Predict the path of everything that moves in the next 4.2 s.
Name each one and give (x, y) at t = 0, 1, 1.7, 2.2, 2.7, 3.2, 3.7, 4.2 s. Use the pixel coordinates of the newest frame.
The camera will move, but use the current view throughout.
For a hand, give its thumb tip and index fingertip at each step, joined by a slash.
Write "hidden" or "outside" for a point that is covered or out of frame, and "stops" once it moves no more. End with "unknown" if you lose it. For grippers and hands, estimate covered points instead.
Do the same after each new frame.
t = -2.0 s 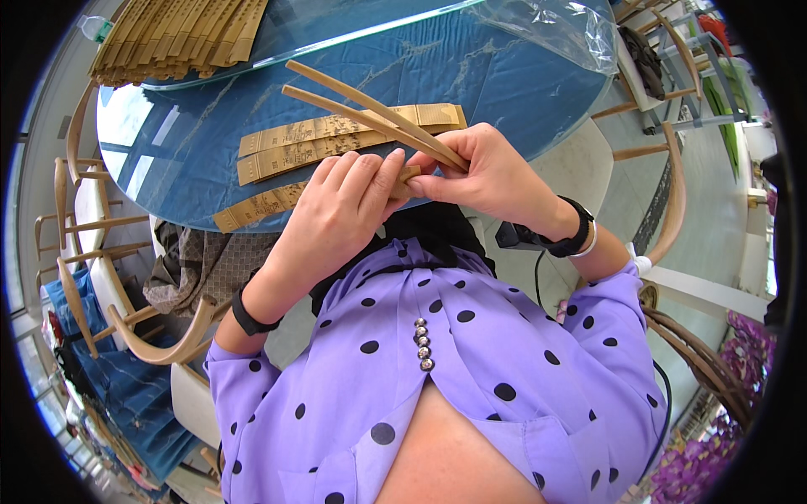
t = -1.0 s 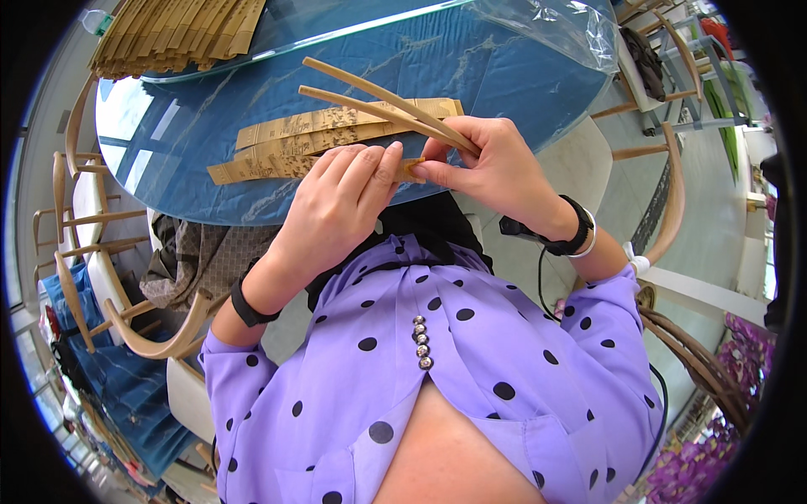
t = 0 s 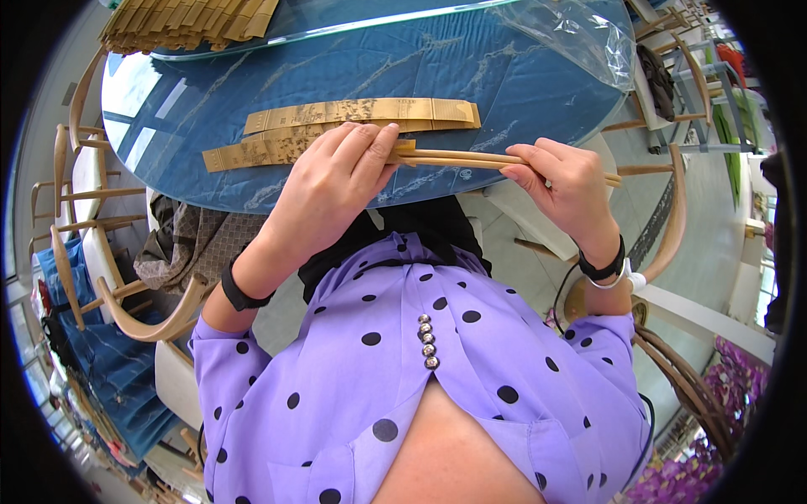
gold paper chopstick sleeve: (296, 150) (263, 136) (269, 140) (238, 128) (265, 123) (271, 121) stops
pair of wooden chopsticks: (507, 161) (445, 176) (446, 182) (420, 179) (422, 179) (416, 176) (414, 169) (415, 168)
left hand: (389, 170)/(393, 124) (311, 150)/(346, 168) (321, 147)/(355, 156) (287, 134)/(326, 132) (293, 127)/(335, 124) (292, 128)/(335, 119) (299, 119)/(345, 116) (316, 134)/(348, 161)
right hand: (500, 172)/(519, 157) (445, 187)/(458, 167) (436, 191)/(446, 168) (487, 226)/(491, 195) (485, 223)/(490, 201) (481, 224)/(489, 206) (480, 222)/(490, 204) (477, 216)/(489, 198)

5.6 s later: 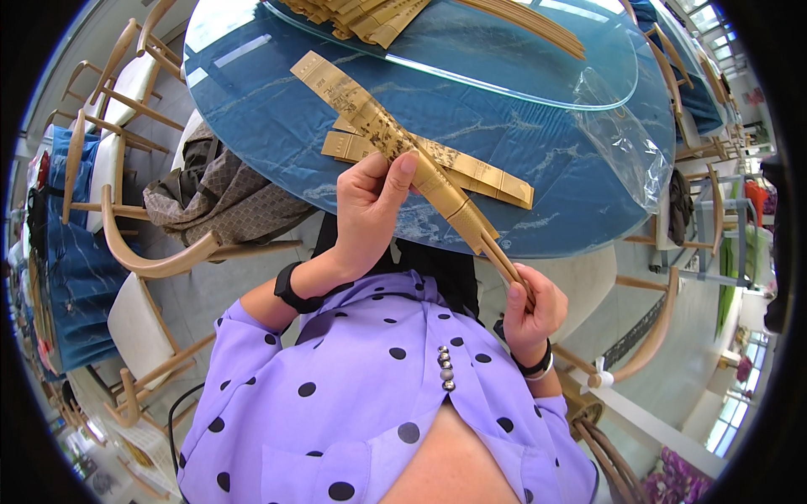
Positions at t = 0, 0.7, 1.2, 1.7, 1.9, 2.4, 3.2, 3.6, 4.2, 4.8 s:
gold paper chopstick sleeve: (396, 144) (412, 160) (414, 172) (416, 166) (421, 168) (424, 167) (390, 155) (389, 158) (390, 164) (398, 167)
pair of wooden chopsticks: (469, 223) (471, 228) (462, 227) (464, 223) (466, 222) (466, 217) (450, 204) (436, 205) (421, 208) (416, 192)
left hand: (407, 160)/(415, 189) (419, 171)/(426, 202) (416, 176)/(431, 197) (428, 180)/(439, 203) (419, 169)/(433, 192) (409, 140)/(422, 160) (360, 122)/(396, 141) (372, 127)/(403, 147) (359, 116)/(387, 138) (377, 124)/(403, 146)
right hand: (505, 279)/(517, 266) (496, 275)/(512, 262) (491, 277)/(513, 273) (493, 278)/(517, 280) (499, 279)/(521, 282) (509, 274)/(523, 272) (502, 287)/(517, 260) (492, 292)/(508, 277) (472, 302)/(487, 279) (470, 293)/(480, 281)

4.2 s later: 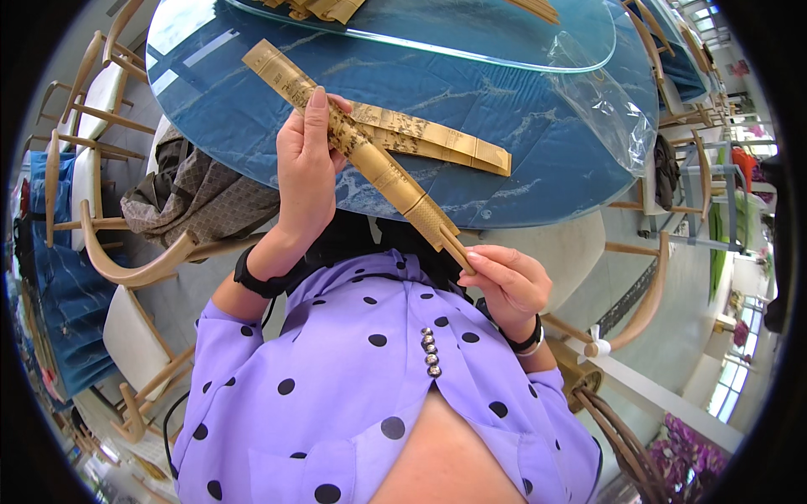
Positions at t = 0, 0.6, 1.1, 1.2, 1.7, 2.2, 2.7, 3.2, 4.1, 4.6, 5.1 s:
gold paper chopstick sleeve: (353, 140) (361, 142) (362, 144) (361, 143) (360, 145) (373, 137) (379, 147) (383, 112) outside hidden hidden
pair of wooden chopsticks: (391, 183) (384, 167) hidden hidden hidden hidden hidden hidden hidden hidden hidden
left hand: (316, 93)/(348, 113) (335, 99)/(366, 120) (340, 101)/(371, 125) (338, 100)/(368, 124) (346, 103)/(371, 134) (371, 88)/(385, 122) (375, 92)/(390, 124) (392, 106)/(400, 130) outside (350, 72)/(351, 28) (361, 182)/(352, 143)
right hand: (454, 278)/(467, 252) (451, 269)/(460, 255) (438, 270)/(453, 254) (436, 269)/(449, 254) (439, 272)/(435, 264) (416, 269)/(425, 257) (413, 265)/(427, 255) (405, 257)/(424, 244) (477, 214)/(498, 210) (492, 13)/outside outside

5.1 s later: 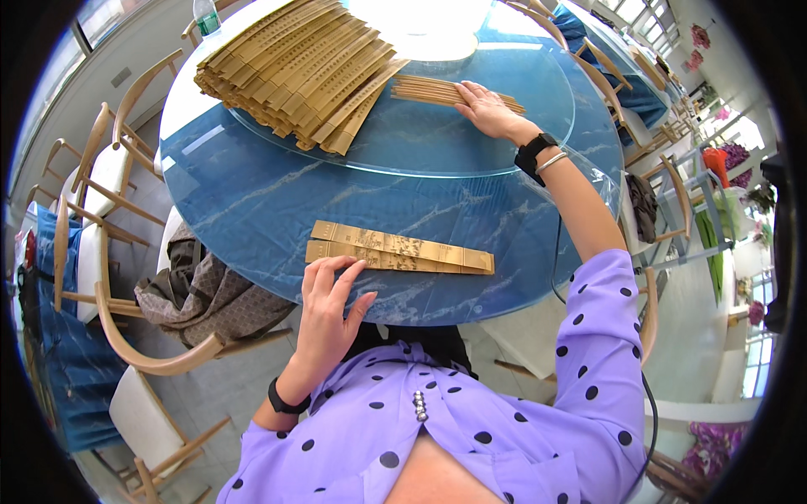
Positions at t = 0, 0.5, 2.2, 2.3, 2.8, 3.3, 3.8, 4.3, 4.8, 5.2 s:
gold paper chopstick sleeve: (398, 262) (398, 262) (398, 262) (398, 262) (398, 262) (375, 288) (377, 289) (369, 295) (369, 289) (362, 295)
pair of wooden chopsticks: hidden hidden (461, 330) (470, 330) (517, 272) (491, 326) (494, 313) (486, 311) (482, 305) (482, 306)
left hand: (373, 296)/(363, 265) (387, 294)/(377, 262) (383, 303)/(407, 264) (405, 301)/(420, 271) (403, 299)/(406, 282) (422, 303)/(451, 256) (431, 311)/(453, 279) (443, 342)/(449, 300) (445, 332)/(437, 305) (446, 325)/(437, 306)
right hand: (456, 105)/(458, 83) (456, 124)/(459, 94) (410, 341)/(423, 328) (417, 340)/(429, 328) (482, 266)/(486, 257) (472, 313)/(460, 299) (463, 318)/(454, 313) (457, 322)/(448, 323) (450, 316)/(446, 308) (450, 315)/(446, 311)

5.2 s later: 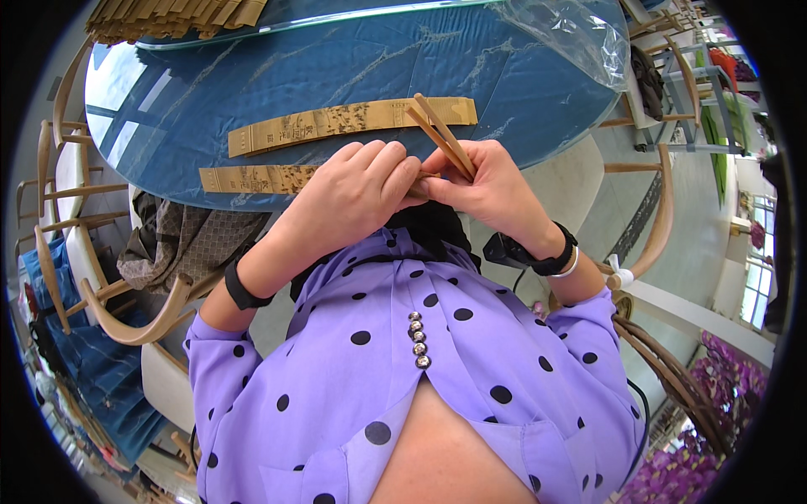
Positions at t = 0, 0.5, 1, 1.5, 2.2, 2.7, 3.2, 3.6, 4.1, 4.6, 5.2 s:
gold paper chopstick sleeve: (303, 180) (308, 164) (298, 163) (299, 159) (296, 115) (276, 113) (237, 113) (235, 114) (244, 105) (263, 109) (280, 115)
pair of wooden chopsticks: (465, 168) (482, 169) (529, 169) (515, 172) (471, 168) (434, 174) (408, 156) stops
left hand: (421, 199)/(402, 175) (411, 200)/(411, 162) (409, 188)/(395, 153) (409, 185)/(398, 151) (342, 137)/(361, 152) (321, 121)/(354, 127) (268, 115)/(312, 113) (280, 117)/(323, 117) (268, 119)/(309, 145) (288, 119)/(323, 140) (295, 121)/(335, 124)
right hand: (422, 184)/(418, 180) (434, 182)/(441, 173) (468, 175)/(506, 163) (460, 178)/(487, 163) (422, 165)/(442, 142) (390, 179)/(405, 144) (509, 205)/(503, 187) (497, 208)/(489, 189) (489, 217)/(489, 198) (484, 218)/(486, 195) (478, 217)/(485, 194)

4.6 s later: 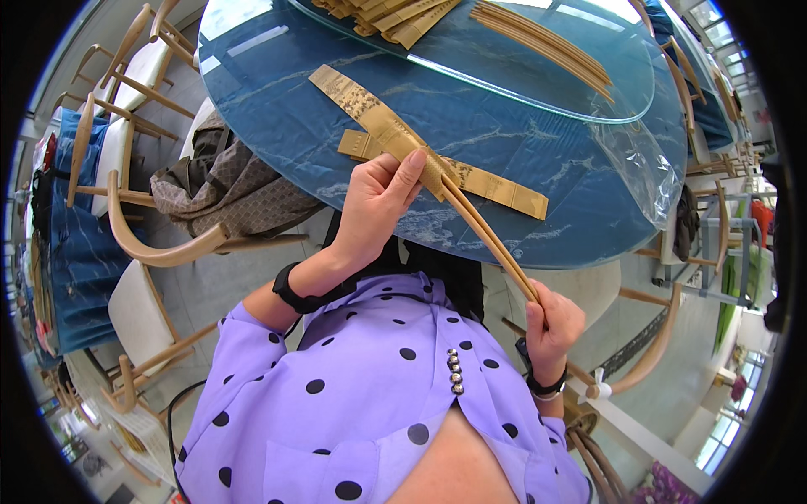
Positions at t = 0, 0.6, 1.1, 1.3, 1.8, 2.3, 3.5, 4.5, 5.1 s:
gold paper chopstick sleeve: (383, 125) (396, 138) (411, 146) (414, 152) (415, 150) (429, 163) (434, 169) (443, 179) (434, 182)
pair of wooden chopsticks: (478, 223) (479, 225) (481, 224) (480, 227) (482, 229) (490, 235) (483, 211) (466, 198) hidden
left hand: (414, 149)/(430, 179) (420, 154)/(446, 172) (421, 151)/(437, 173) (429, 164)/(443, 184) (422, 149)/(442, 156) (427, 152)/(445, 162) (409, 150)/(426, 155) (401, 141)/(427, 139) (396, 133)/(419, 138)
right hand: (524, 296)/(532, 278) (519, 293)/(530, 277) (522, 293)/(534, 277) (522, 295)/(534, 279) (522, 293)/(534, 277) (526, 293)/(537, 279) (547, 272)/(548, 261) (536, 272)/(541, 261) (508, 290)/(526, 280)

